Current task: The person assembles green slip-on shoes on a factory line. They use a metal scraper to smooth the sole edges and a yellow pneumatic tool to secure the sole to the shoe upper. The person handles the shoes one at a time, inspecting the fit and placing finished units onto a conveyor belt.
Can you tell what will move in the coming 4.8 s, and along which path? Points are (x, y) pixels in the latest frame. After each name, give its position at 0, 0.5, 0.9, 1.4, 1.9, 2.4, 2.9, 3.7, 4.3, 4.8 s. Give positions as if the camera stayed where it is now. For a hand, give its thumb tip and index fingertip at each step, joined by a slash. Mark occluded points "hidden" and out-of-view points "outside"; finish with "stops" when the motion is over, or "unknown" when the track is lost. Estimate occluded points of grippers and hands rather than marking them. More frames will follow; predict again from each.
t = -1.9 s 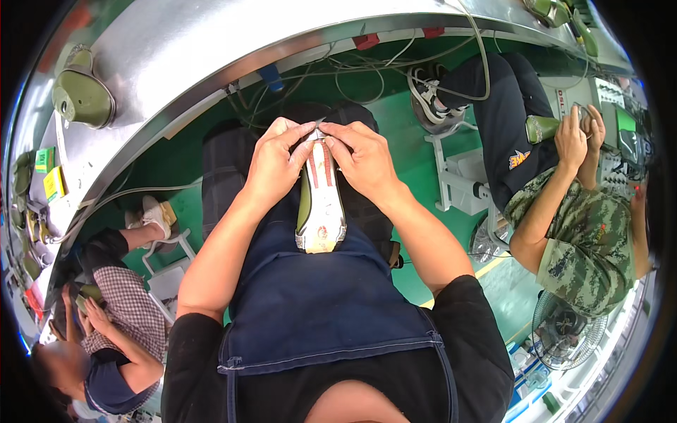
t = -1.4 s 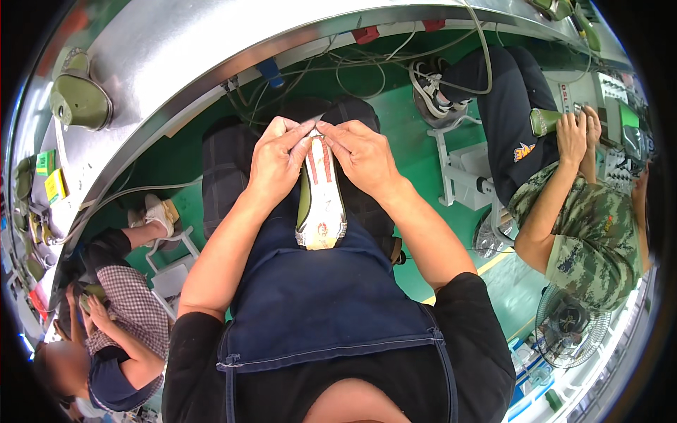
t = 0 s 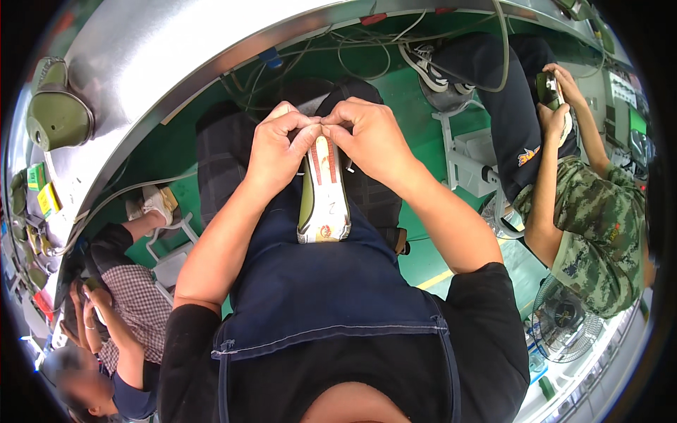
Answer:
green shoe last with sandal: (324, 186) (325, 185) (324, 190) (325, 192) (327, 196) (330, 207) (332, 208) (334, 194) (334, 198) (328, 205)
metal pliers with yellow handles: hidden hidden hidden outside (356, 79) (384, 189) (393, 185) (386, 176) (375, 180) (361, 190)
left hand: (317, 130)/(318, 123) (339, 205)/(327, 164) (334, 202)/(326, 174) (333, 207)/(316, 176) (334, 212)/(318, 179) (338, 221)/(321, 190) (338, 224)/(320, 191) (340, 209)/(321, 184) (340, 214)/(321, 183) (347, 180)/(327, 189)
right hand: (329, 127)/(330, 125) (323, 178)/(327, 158) (317, 185)/(311, 179) (346, 177)/(358, 159) (234, 9)/outside (402, 227)/(405, 217) (412, 227)/(413, 211) (395, 209)/(405, 194) (391, 207)/(393, 190) (392, 216)/(386, 201)

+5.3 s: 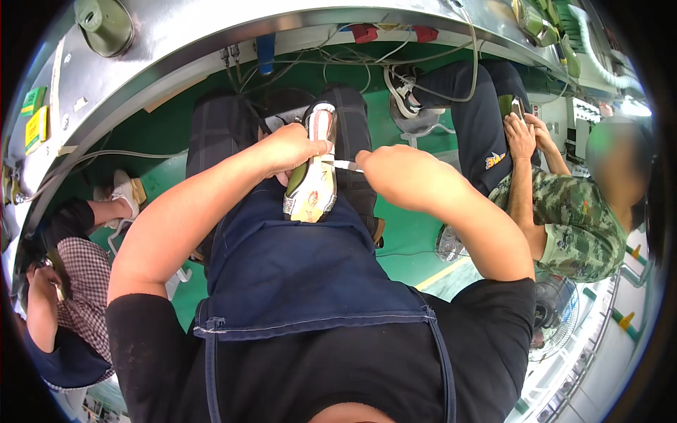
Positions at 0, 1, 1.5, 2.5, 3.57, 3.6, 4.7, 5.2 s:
metal pliers with yellow handles: (347, 165) (337, 140) (343, 150) (349, 156) (344, 161) (345, 162) outside hidden
left hand: (328, 148)/(314, 158) (328, 174)/(304, 153) (322, 171)/(293, 134) (314, 91)/(340, 106) (314, 115)/(317, 104) (312, 121)/(311, 107) (312, 151)/(301, 157) (312, 154)/(304, 151)
right hand: (378, 177)/(367, 159) (348, 171)/(336, 127) (354, 172)/(357, 158) (359, 173)/(358, 159) (374, 167)/(362, 156) (374, 167)/(363, 156) outside outside

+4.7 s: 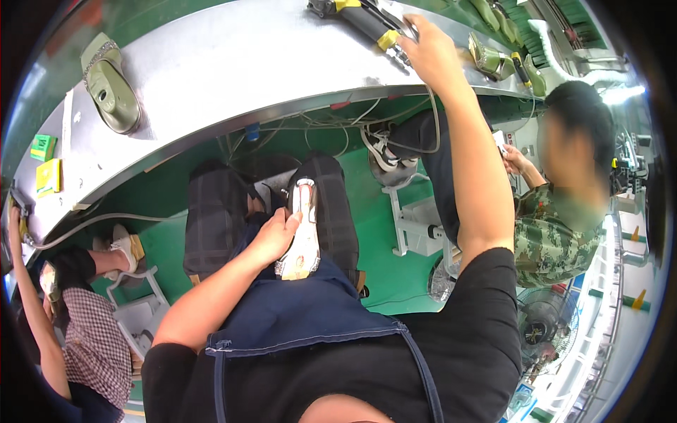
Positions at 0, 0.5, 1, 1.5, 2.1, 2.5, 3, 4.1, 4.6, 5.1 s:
green shoe last with sandal: (300, 229) (299, 230) (303, 228) (302, 222) (302, 225) (301, 228) (306, 229) (301, 211) (290, 230) (291, 220)
yellow and black pneumatic stapler: (360, 18) (368, 48) (349, 220) (345, 204) (320, 200) (331, 170) (356, 43) hidden hidden hidden
left hand: (299, 213)/(290, 218) (299, 215)/(292, 213) (301, 211)/(293, 208) (302, 206)/(295, 203) (312, 220)/(293, 201) (315, 229)/(293, 207) (319, 237)/(296, 211) (315, 249)/(286, 176) (303, 236)/(276, 174) (300, 227)/(278, 167)
right hand: (397, 37)/(406, 15) (356, 50)/(370, 30) (372, 242)/(366, 224) (369, 230)/(367, 216) (355, 223)/(354, 211) (368, 195)/(361, 171) (346, 25)/(358, 9) (334, 218)/(337, 193) (305, 277)/(316, 268) (307, 268)/(315, 240)

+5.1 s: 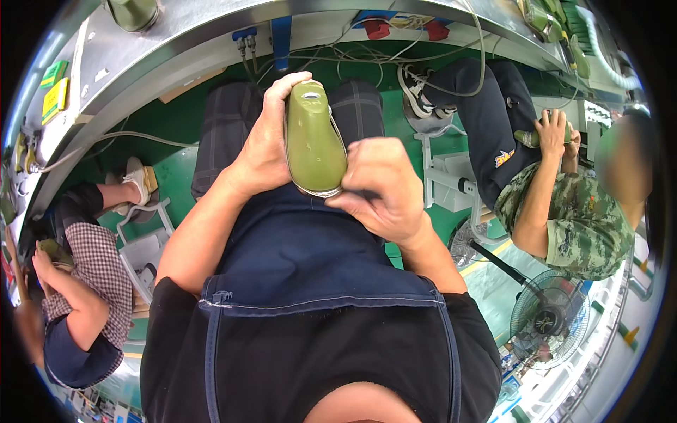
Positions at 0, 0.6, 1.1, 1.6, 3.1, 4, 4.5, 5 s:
green shoe last with sandal: (315, 139) (351, 146) (353, 166) (346, 178) (345, 191) (341, 189) (343, 193) (347, 191)
left hand: (326, 152)/(305, 74) (331, 170)/(344, 96) (333, 206)/(339, 193) (325, 222)/(328, 209) (322, 233)/(328, 226) (319, 234)/(321, 222) (322, 238)/(322, 228) (329, 230)/(325, 224)
right hand: (328, 201)/(344, 163) (324, 174)/(361, 89) (324, 193)/(366, 121) (325, 195)/(358, 131) (326, 204)/(353, 143) (323, 205)/(352, 141) (324, 205)/(350, 145) (326, 206)/(355, 138)

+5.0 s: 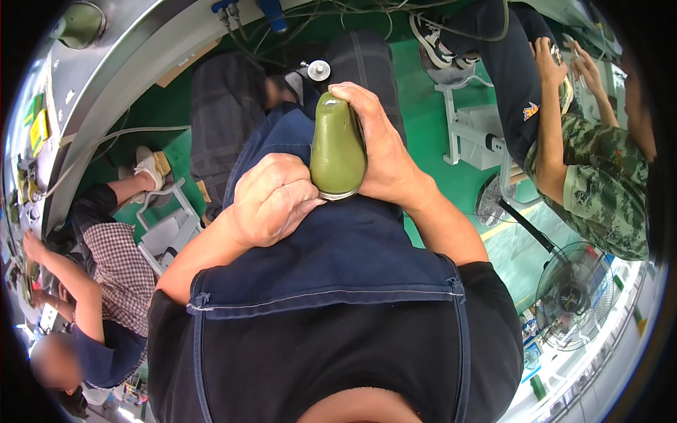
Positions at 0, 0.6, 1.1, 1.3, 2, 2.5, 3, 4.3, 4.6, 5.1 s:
green shoe last with sandal: (337, 146) (313, 117) (307, 117) (308, 114) (296, 127) (268, 94) outside hidden hidden hidden
left hand: (323, 193)/(312, 187) (284, 82)/(319, 52) (291, 100)/(323, 54) (300, 113)/(322, 64) (322, 170)/(287, 67) (280, 87)/(276, 34) unknown
right hand: (320, 166)/(337, 84) (305, 128)/(323, 59) (323, 113)/(325, 60) (319, 120)/(323, 72) (312, 166)/(303, 106) (287, 203)/(307, 65) outside unknown

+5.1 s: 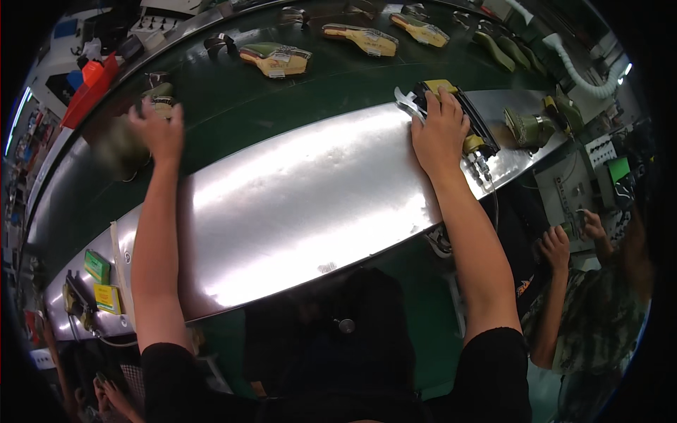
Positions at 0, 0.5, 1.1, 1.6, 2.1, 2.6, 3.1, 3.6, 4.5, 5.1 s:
green shoe last with glittery band: (275, 59) (267, 60) (230, 65) (330, 187) (334, 185) (334, 185) (334, 185) (334, 185) (406, 356) (354, 351)
metallic heel strap: (220, 44) (220, 44) (220, 44) (220, 44) (220, 44) (228, 47) (280, 90) (399, 295) (412, 385) (350, 323)
left hand: (183, 104)/(152, 96) (313, 66)/(286, 48) (200, 84)/(200, 84) (324, 120)/(324, 121) (230, 50)/(219, 44) (222, 49)/(218, 45) (241, 71)/(257, 65) (318, 186)/(339, 167) (386, 379)/(403, 318) (355, 342)/(357, 336)
right hand: (420, 121)/(434, 96) (424, 124)/(433, 100) (421, 123)/(429, 100) (429, 125)/(434, 102) (433, 129)/(435, 106) (434, 132)/(435, 111) (416, 134)/(424, 109) (362, 268)/(363, 262) (440, 355)/(407, 337) (349, 327)/(359, 321)

